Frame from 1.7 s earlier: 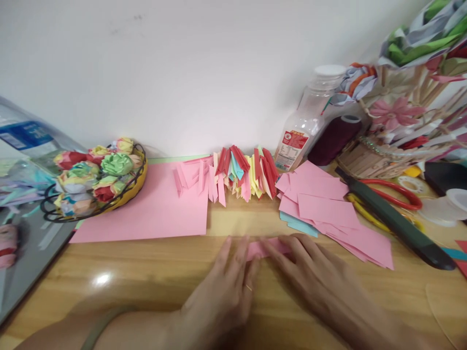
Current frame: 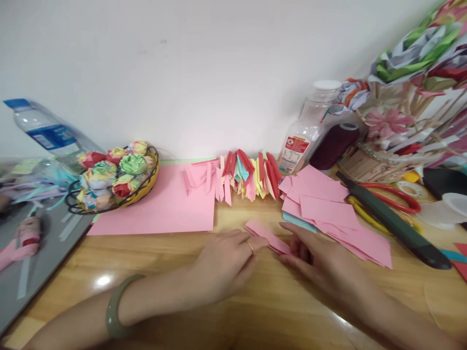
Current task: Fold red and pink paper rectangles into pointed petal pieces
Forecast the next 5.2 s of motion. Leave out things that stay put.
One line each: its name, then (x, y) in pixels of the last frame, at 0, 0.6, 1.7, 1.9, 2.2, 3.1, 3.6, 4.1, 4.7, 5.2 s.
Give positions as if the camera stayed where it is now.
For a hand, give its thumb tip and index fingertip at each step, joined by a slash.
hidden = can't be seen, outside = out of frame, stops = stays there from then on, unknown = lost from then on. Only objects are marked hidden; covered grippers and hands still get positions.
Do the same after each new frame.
small pink paper rectangle: (269, 238) (274, 245) (275, 243) (272, 238) (271, 237) (275, 243) (283, 259) (288, 275) stops
left hand: (254, 254)/(268, 246) (271, 272)/(270, 256) (254, 263)/(256, 269) (254, 271)/(259, 273) (255, 271)/(259, 270) (249, 261)/(253, 250) (256, 260)/(261, 254) (257, 259)/(267, 249) stops
right hand: (284, 250)/(279, 229) (271, 267)/(272, 274) (274, 263)/(272, 270) (274, 259)/(270, 265) (273, 254)/(272, 264) (276, 265)/(262, 257) (280, 250)/(269, 253) (280, 242)/(277, 245) (285, 253)/(273, 250) (288, 253)/(272, 248)

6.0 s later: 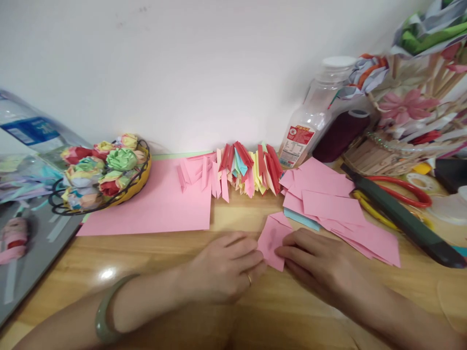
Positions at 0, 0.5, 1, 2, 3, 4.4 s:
small pink paper rectangle: (275, 241) (275, 241) (274, 241) (281, 248) (285, 278) (283, 280)
left hand: (261, 264)/(263, 265) (260, 269)/(254, 273) (259, 276)/(252, 278) (261, 265)/(261, 261) (260, 256)/(266, 252) (257, 259)/(269, 253)
right hand: (289, 255)/(278, 257) (282, 261)/(278, 268) (281, 252)/(282, 265) (290, 278)/(273, 269) (282, 250)/(273, 249) (287, 268)/(272, 255)

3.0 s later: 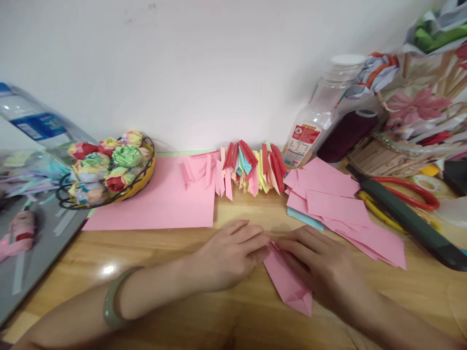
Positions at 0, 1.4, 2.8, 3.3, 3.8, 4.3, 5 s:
small pink paper rectangle: (288, 277) (287, 278) (275, 241) stops
left hand: (263, 255)/(269, 250) (260, 257)/(272, 252) (258, 248)/(257, 253) (263, 250)/(259, 252) (257, 242)/(256, 246) (255, 242)/(253, 247) (264, 246)/(258, 248)
right hand: (286, 249)/(276, 248) (290, 266)/(275, 254) (296, 256)/(286, 245) (296, 248)/(291, 249) (290, 241)/(293, 247) (291, 239)/(293, 247) (294, 244)/(286, 250)

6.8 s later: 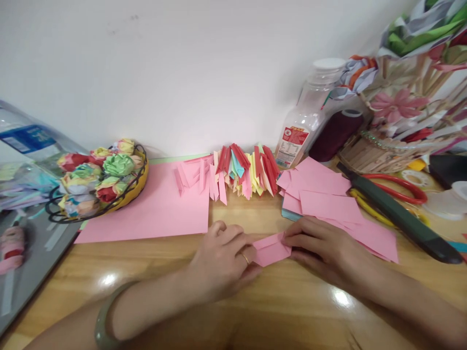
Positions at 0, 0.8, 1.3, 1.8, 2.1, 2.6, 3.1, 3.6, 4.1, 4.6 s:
left hand: (263, 261)/(255, 255) (259, 253)/(262, 251) (259, 252)/(265, 252) (256, 252)/(256, 255) (253, 248)/(255, 253) (251, 245)/(251, 252) (253, 245)/(254, 244) (265, 262)/(259, 257) (265, 255)/(270, 250) (258, 268)/(266, 259)
right hand: (292, 250)/(282, 247) (288, 257)/(282, 251) (286, 250)/(281, 252) (288, 250)/(286, 255) (285, 246)/(286, 254) (282, 242)/(289, 249) (287, 251)/(273, 240) (286, 251)/(281, 247) (285, 243)/(282, 247) (285, 242)/(281, 247)

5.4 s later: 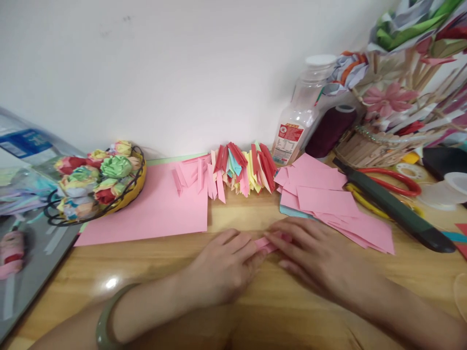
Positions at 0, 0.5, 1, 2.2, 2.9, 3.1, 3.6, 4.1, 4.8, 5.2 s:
small pink paper rectangle: (266, 246) (265, 247) (265, 241) (262, 247) (260, 253) (260, 252) (260, 252) (261, 249) (258, 253) (262, 253)
left hand: (259, 263)/(267, 251) (257, 265)/(263, 256) (255, 266)/(270, 251) (254, 259)/(270, 256) (260, 267)/(264, 242) (260, 266)/(264, 243) (259, 267)/(263, 241) (253, 267)/(261, 259) (245, 262)/(256, 266) (259, 271)/(254, 263)
right hand: (280, 261)/(267, 240) (293, 321)/(267, 237) (290, 263)/(273, 233) (285, 269)/(266, 245) (279, 274)/(261, 251) (279, 276)/(259, 251) (279, 274)/(262, 250) (278, 274)/(268, 236) (280, 277)/(264, 239) (279, 272)/(268, 258)

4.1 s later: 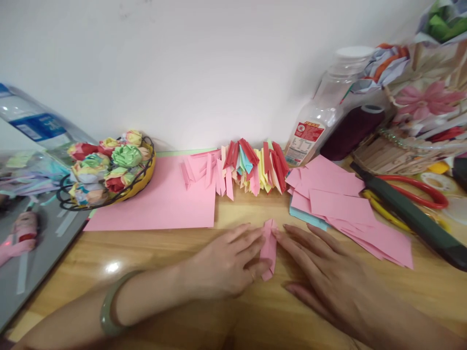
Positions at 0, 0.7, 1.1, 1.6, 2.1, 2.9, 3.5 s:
small pink paper rectangle: (269, 250) (265, 254) (269, 255) (271, 249) (269, 248) (273, 259) (275, 266)
left hand: (259, 267)/(268, 261) (252, 262)/(263, 267) (265, 273)/(260, 263) (258, 249)/(254, 254) (252, 242)/(250, 242) (271, 255)/(265, 260) (267, 263)/(265, 268)
right hand: (286, 277)/(277, 238) (287, 281)/(272, 241) (287, 276)/(275, 260) (289, 254)/(285, 257) (284, 247)/(284, 251) (281, 265)/(271, 259) (299, 276)/(283, 272)

